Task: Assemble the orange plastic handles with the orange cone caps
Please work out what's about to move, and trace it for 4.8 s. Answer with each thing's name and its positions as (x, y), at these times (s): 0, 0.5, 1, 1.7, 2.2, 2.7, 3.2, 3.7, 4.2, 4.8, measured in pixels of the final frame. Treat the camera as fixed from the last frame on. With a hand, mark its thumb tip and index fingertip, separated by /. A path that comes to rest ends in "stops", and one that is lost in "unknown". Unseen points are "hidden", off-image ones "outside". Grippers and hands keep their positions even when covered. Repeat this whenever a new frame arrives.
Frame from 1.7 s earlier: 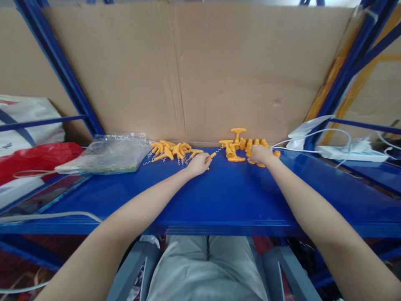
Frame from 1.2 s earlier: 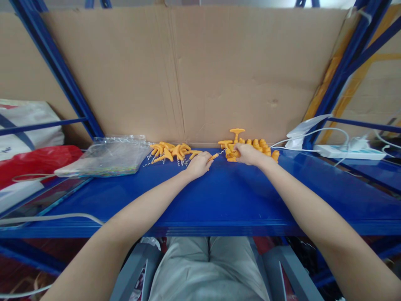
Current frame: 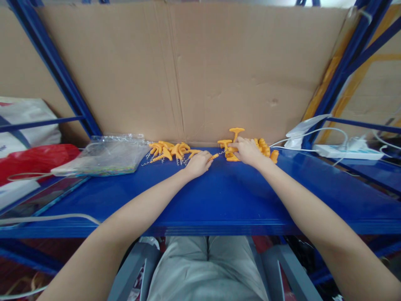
orange cone cap: (234, 150) (227, 155) (227, 152) (226, 152) stops
left hand: (211, 160)/(211, 162) (212, 157)/(214, 156) (210, 154)/(212, 154) stops
right hand: (235, 150)/(227, 146) (227, 157)/(219, 150) (229, 157)/(222, 148) (228, 156)/(223, 150) (225, 144)/(223, 150) (227, 151)/(227, 152) (226, 151)/(225, 150) (225, 152)/(227, 154) (224, 151)/(227, 154) (226, 144)/(227, 157)

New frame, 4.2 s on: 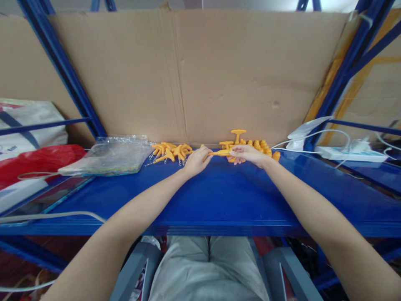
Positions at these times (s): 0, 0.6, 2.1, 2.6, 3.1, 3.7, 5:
orange T-handle corkscrew: (212, 154) (213, 154) (215, 154) (216, 156) (216, 155) (217, 156) (219, 140)
orange cone cap: (224, 153) (225, 153) (227, 154) (228, 156) (228, 155) (230, 157) (233, 144)
left hand: (211, 155)/(212, 155) (212, 155)/(213, 155) (214, 156)/(215, 155) (215, 157)/(216, 157) (216, 157)/(217, 156) (216, 157)/(217, 156) (199, 155)/(203, 150)
right hand: (226, 153)/(228, 155) (227, 145)/(229, 158) (227, 155)/(228, 151) (224, 154)/(229, 157) (228, 149)/(231, 157) (226, 150)/(227, 155) (232, 142)/(234, 139)

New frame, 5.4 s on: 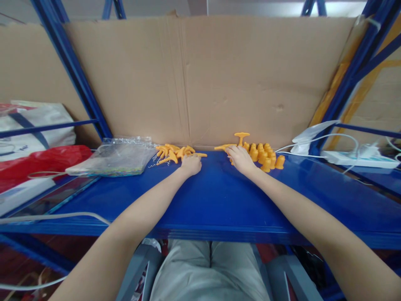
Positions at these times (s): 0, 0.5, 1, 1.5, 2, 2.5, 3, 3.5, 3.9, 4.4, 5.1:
orange cone cap: (232, 149) (230, 152) (228, 154) (226, 157) stops
orange T-handle corkscrew: (200, 156) (201, 156) (207, 159) (207, 163) (209, 162) (212, 157) stops
orange cone cap: (266, 166) (266, 166) (266, 166) (266, 166) (252, 163) (238, 160) (237, 158) (232, 159) (231, 157) (230, 155) (228, 155)
left hand: (200, 162)/(200, 161) (199, 161)/(201, 161) (211, 163)/(208, 165) (201, 163)/(208, 161) (203, 162)/(205, 160) (209, 158)/(210, 155) (208, 158)/(209, 155) (211, 158)/(212, 155) stops
right hand: (229, 154)/(222, 152) (224, 154)/(222, 155) (225, 156)/(221, 154) (253, 140)/(251, 141) unknown

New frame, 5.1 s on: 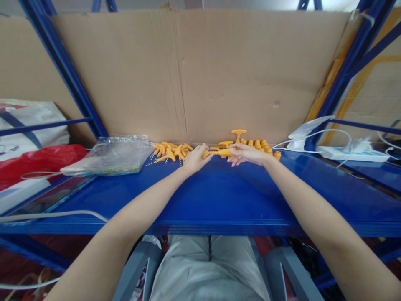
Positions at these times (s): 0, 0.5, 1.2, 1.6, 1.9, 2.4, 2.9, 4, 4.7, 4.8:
orange T-handle corkscrew: (209, 153) (209, 153) (209, 152) (209, 153) (209, 153) (209, 153) (217, 144) (215, 147) stops
orange cone cap: (226, 152) (226, 152) (226, 152) (225, 152) (225, 153) (224, 153) (230, 145) (215, 154) stops
left hand: (210, 155)/(208, 151) (211, 154)/(208, 150) (210, 154)/(208, 150) (211, 154)/(208, 151) (211, 154)/(208, 151) (211, 154)/(209, 150) (203, 155)/(203, 145) (198, 159)/(198, 159) (200, 158)/(207, 157) (199, 158)/(207, 156)
right hand: (226, 150)/(226, 151) (227, 143)/(229, 158) (226, 143)/(230, 159) (227, 152)/(229, 150) (226, 148)/(229, 157) (227, 146)/(229, 155) (230, 143)/(233, 144) (215, 156)/(221, 153) (218, 153)/(224, 148) (219, 152)/(225, 148)

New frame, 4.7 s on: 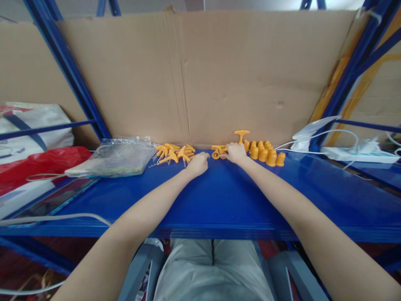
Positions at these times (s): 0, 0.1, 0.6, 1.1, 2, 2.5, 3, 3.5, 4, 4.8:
orange T-handle corkscrew: (206, 156) (207, 155) (202, 161) (206, 160) (216, 157) (216, 157) (214, 157) (214, 158) (213, 157) (211, 156)
orange cone cap: hidden hidden hidden (260, 160) (242, 158) (240, 158) (240, 157) (234, 156) (233, 156) (230, 155)
left hand: (203, 160)/(210, 158) (202, 160)/(210, 157) (197, 161)/(201, 157) (202, 160)/(202, 158) (213, 160)/(213, 156) (214, 159)/(214, 156) (211, 159)/(212, 155) (215, 159)/(214, 155) (215, 158)/(213, 153) (213, 157)/(211, 152)
right hand: (221, 155)/(227, 149) (221, 154)/(227, 149) (255, 141)/(253, 140) (257, 159)/(258, 154) (244, 161)/(240, 157) (242, 161)/(238, 154) (241, 160)/(239, 155) (230, 159)/(224, 154) (228, 159)/(224, 154) (232, 150)/(232, 155)

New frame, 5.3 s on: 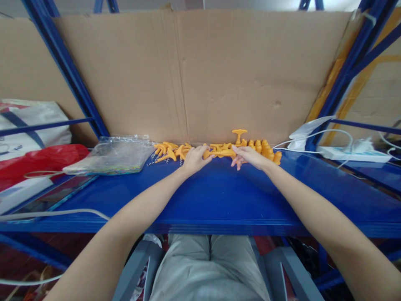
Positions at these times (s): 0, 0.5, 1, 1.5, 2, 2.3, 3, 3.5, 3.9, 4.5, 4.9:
orange T-handle corkscrew: (209, 154) (210, 153) (210, 154) (210, 154) (210, 153) (210, 153) (210, 154) (210, 153) (217, 142) (223, 144) (221, 144)
orange cone cap: (227, 153) (227, 153) (228, 154) (228, 153) (227, 152) (227, 152) (227, 153) (226, 152) (232, 143) (230, 148) (227, 153)
left hand: (211, 155)/(209, 150) (212, 154)/(209, 150) (213, 155)/(210, 151) (212, 155)/(210, 150) (213, 154)/(210, 150) (213, 153)/(210, 150) (213, 155)/(211, 150) (212, 154)/(210, 150) (199, 150)/(202, 142) (193, 160)/(197, 159) (194, 159)/(197, 159)
right hand: (229, 145)/(232, 156) (230, 150)/(232, 155) (232, 142)/(234, 159) (230, 148)/(234, 158) (229, 152)/(234, 153) (229, 144)/(234, 157) (230, 143)/(233, 160) (228, 149)/(227, 154) (230, 147)/(231, 140) (230, 149)/(225, 146) (230, 155)/(225, 148)

